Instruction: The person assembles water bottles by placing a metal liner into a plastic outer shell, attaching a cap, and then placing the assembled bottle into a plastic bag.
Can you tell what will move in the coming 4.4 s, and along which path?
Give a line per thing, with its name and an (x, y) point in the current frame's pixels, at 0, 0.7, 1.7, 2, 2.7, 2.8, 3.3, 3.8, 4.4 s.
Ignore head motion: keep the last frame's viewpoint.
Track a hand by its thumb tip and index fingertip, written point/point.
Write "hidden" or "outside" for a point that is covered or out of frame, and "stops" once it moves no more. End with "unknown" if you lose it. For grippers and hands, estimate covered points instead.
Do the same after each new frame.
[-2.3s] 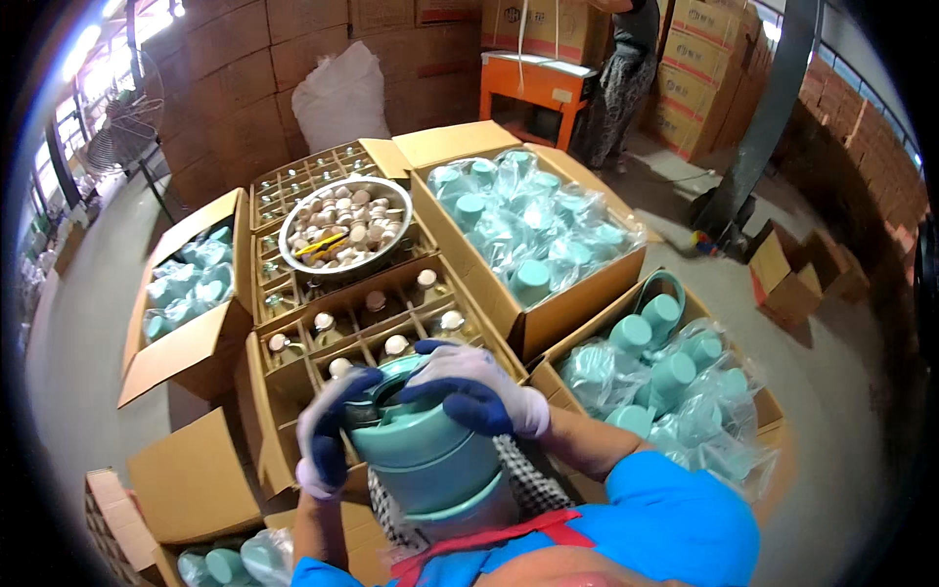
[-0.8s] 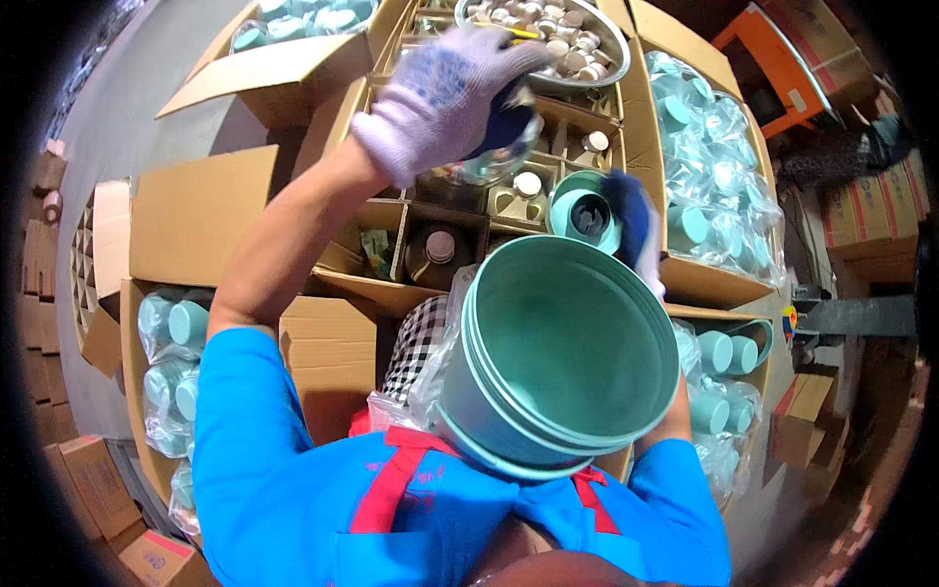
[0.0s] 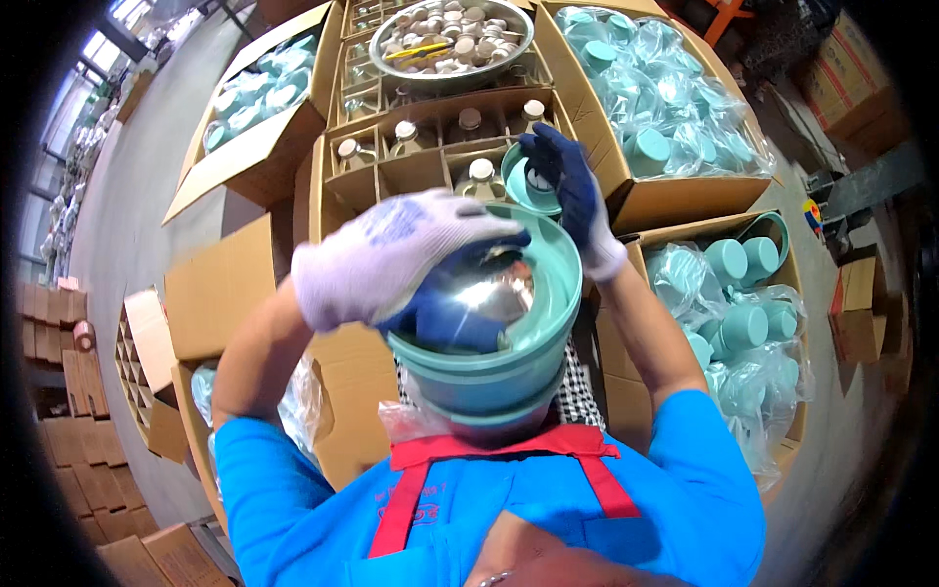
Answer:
teal plastic thermos shell: (481, 345) (481, 345) (484, 369) (490, 416) (471, 367) (466, 368) (447, 359) (467, 346) (459, 417)
teal round thermos base cap: (534, 176) (618, 17) (486, 252) (473, 281) (455, 277) (442, 275) (421, 265) (451, 257) (454, 333)
left hand: (460, 313)/(514, 227) (331, 94)/(348, 17) (458, 361)/(474, 254) (462, 352)/(437, 256) (456, 321)/(430, 251) (410, 283)/(400, 218) (367, 187)/(415, 207) (424, 171)/(454, 199) (350, 284)/(442, 268)
right hand: (560, 157)/(538, 131) (630, 23)/outside (558, 141)/(475, 144) (527, 297)/(515, 184) (483, 343)/(476, 237) (483, 334)/(489, 245) (438, 335)/(421, 277) (468, 322)/(467, 260) (491, 390)/(490, 300)

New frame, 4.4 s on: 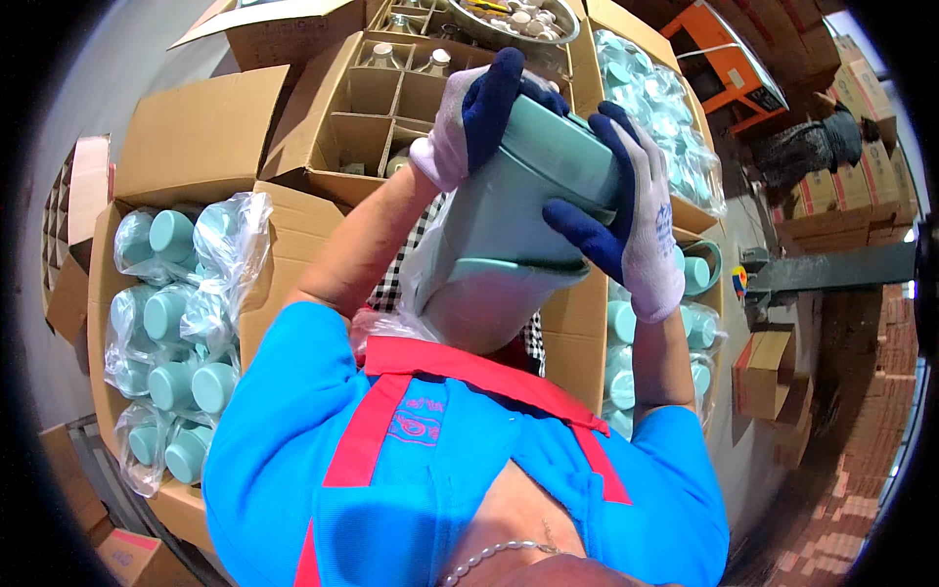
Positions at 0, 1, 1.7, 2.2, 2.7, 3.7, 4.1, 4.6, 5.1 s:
teal plastic thermos shell: (506, 235) (510, 218) (507, 232) (513, 256) (548, 289) (516, 216) (479, 191) (599, 297) (713, 463)
teal round thermos base cap: (555, 144) (540, 125) (560, 136) (607, 191) (652, 255) (542, 140) (512, 96) (623, 214) (692, 431)
clear plastic bag: (399, 311) (399, 311) (399, 311) (399, 311) (454, 216) (516, 208) (486, 177) (589, 309) (710, 486)
left hand: (513, 67)/(550, 108) (491, 77)/(531, 104) (549, 111)/(558, 87) (582, 173)/(614, 152) (447, 118)/(455, 118) (445, 337)/(496, 325) (436, 311)/(446, 306) (583, 510)/(610, 506) (475, 238)/(489, 233)
right hand: (554, 208)/(604, 124) (592, 156)/(583, 127) (553, 162)/(581, 111) (659, 135)/(606, 124) (673, 253)/(667, 203) (547, 171)/(543, 162) (485, 257)/(482, 240) (530, 383)/(527, 361) (687, 472)/(686, 469)

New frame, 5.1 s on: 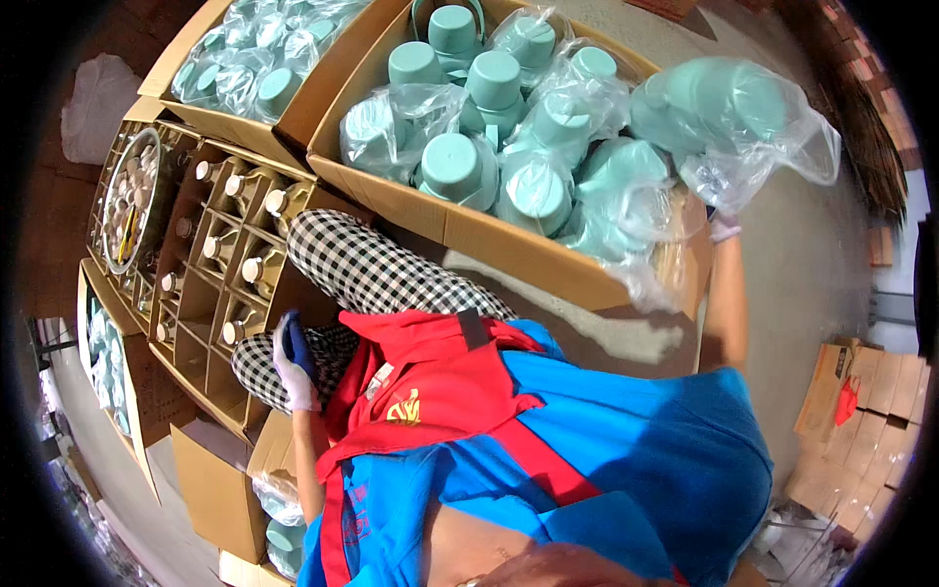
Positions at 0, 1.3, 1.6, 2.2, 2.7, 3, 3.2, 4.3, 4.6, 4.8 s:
teal plastic thermos shell: (712, 110) (650, 114) stops
clear plastic bag: (741, 132) (663, 107) stops
teal plastic thermos shell: (590, 70) (613, 90) (647, 6) (229, 371) (217, 382) (251, 327) (235, 348) (228, 315) (234, 357) (229, 325)
teal round thermos base cap: hidden hidden (510, 26) (125, 383) (126, 404) (172, 293) (158, 332) (155, 290) (150, 337) (143, 325)
clear plastic bag: (599, 82) (597, 86) (618, 16) (211, 372) (196, 369) (259, 332) (240, 356) (303, 428) stops
left hand: (296, 325)/(297, 306) (346, 336)/(346, 320) (264, 297)/(262, 278) (84, 415)/(82, 369) (130, 447)/(116, 409) (289, 435)/(286, 413) (166, 420)/(137, 393) (143, 329)/(143, 293) (139, 358)/(110, 334) (129, 361)/(84, 340)
right hand: (702, 148)/(699, 143) (570, 113)/(560, 106) outside (122, 270)/(113, 266) (125, 378)/(105, 342) (149, 226)/(179, 242) (140, 266)/(160, 272) (153, 247)/(137, 250) (159, 284)/(148, 284) (178, 232)/(167, 223)

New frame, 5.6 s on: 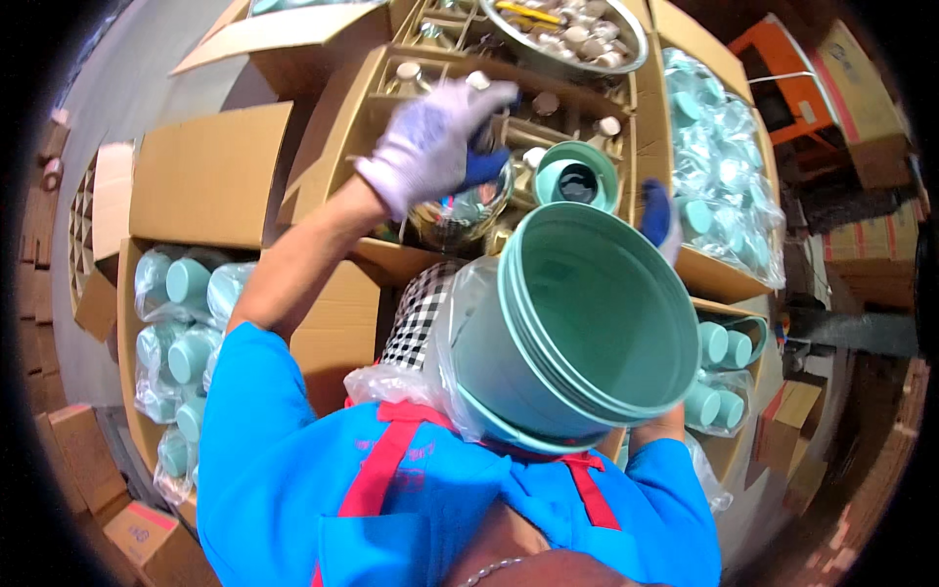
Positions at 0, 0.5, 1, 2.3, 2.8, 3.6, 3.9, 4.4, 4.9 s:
teal plastic thermos shell: (575, 338) (509, 372) (531, 336) (516, 360) (516, 360) (516, 360) (520, 371) (552, 405) (500, 373)
teal round thermos base cap: (575, 181) (579, 180) (582, 180) (848, 254) (853, 323) (627, 306) (600, 349) (669, 429) (580, 335)
shiny silver thermos liner: (461, 198) (743, 325) (646, 333) (627, 392) (627, 392) hidden hidden hidden hidden
left hand: (496, 154)/(511, 102) (670, 217)/outside (611, 330)/(617, 266) (736, 260)/(874, 208) (612, 261)/(740, 252) (486, 152)/(547, 123) (479, 218)/(560, 273) (611, 434)/(675, 343) (435, 234)/(480, 194)
right hand: (640, 195)/(642, 182) (725, 249)/(703, 177) (570, 192)/(584, 166) (789, 239)/(766, 163) (806, 239)/(787, 138) (756, 398)/(725, 284) (661, 398)/(637, 356) (692, 313)/(694, 252) (696, 385)/(659, 271)

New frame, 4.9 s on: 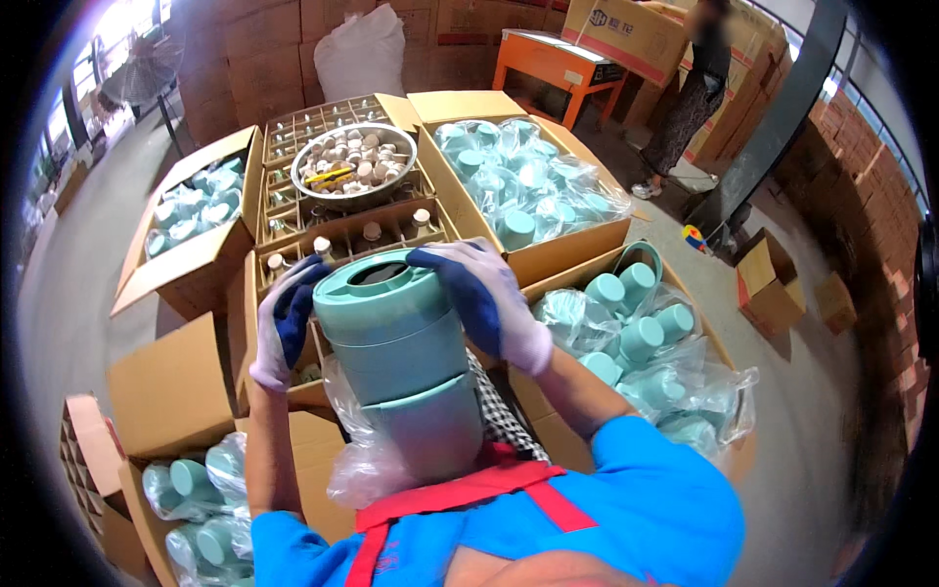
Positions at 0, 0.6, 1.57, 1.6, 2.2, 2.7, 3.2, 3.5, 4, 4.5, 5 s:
teal plastic thermos shell: (408, 379) (412, 378) (481, 429) (473, 418) (432, 355) (432, 355) (432, 355) (432, 355) (425, 338) (430, 353) (526, 345)
teal round thermos base cap: (381, 291) (394, 298) (516, 397) (512, 390) (420, 263) (420, 263) (420, 263) (420, 263) (417, 275) (416, 278) (591, 238)
clear plastic bag: (367, 462) (367, 462) (367, 462) (367, 462) (376, 356) (294, 338) (384, 228) (381, 265) (430, 311) (436, 301) (520, 349)
left hand: (308, 288)/(325, 271) (348, 314)/(371, 308) (570, 473)/(575, 449) (554, 468)/(563, 441) (376, 194)/(388, 189) (211, 164)/(231, 151) (271, 280)/(286, 276) (374, 366)/(368, 355) (449, 454)/(462, 440) (399, 394)/(366, 353) (498, 387)/(500, 368)
right hand: (448, 268)/(421, 250) (444, 219)/(401, 260) (599, 397)/(588, 359) (602, 395)/(594, 360) (449, 181)/(415, 179) (387, 191)/(342, 194) (441, 257)/(428, 224) (466, 291)/(453, 271) (469, 319)/(459, 297) (503, 340)/(493, 317) (587, 410)/(597, 376)

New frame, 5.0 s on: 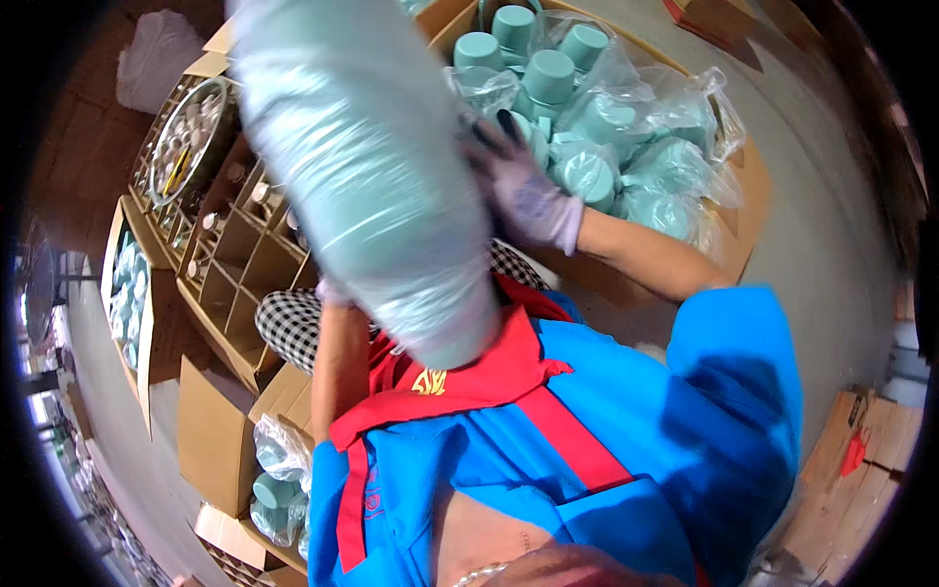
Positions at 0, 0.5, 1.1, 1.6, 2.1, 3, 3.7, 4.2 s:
teal plastic thermos shell: (374, 169) (741, 115) (665, 80) (633, 78) stops
teal round thermos base cap: (315, 29) (658, 49) (612, 73) hidden hidden hidden hidden hidden
clear plastic bag: (374, 176) (711, 98) (640, 72) (614, 64) (614, 64) hidden hidden hidden
teal plastic thermos shell: (605, 120) (605, 120) (605, 120) (589, 132) (659, 99) (207, 307) (247, 303) (220, 273)
clear plastic bag: (605, 117) (605, 117) (605, 117) (584, 134) (649, 111) (147, 344) (229, 356) (250, 359)
left hand: (381, 228)/(378, 206) (186, 68)/(250, 233) (409, 142)/(430, 149) (417, 194)/(441, 191) (399, 226)/(415, 227) (87, 249)/(84, 217) (258, 337)/(259, 318) (178, 287)/(178, 262)
right hand: (474, 191)/(452, 148) (749, 181)/(753, 166) (688, 125)/(688, 118) (580, 126)/(581, 121) (633, 92)/(642, 76) (141, 96)/(116, 141) (180, 215)/(184, 222) (199, 224)/(193, 227)

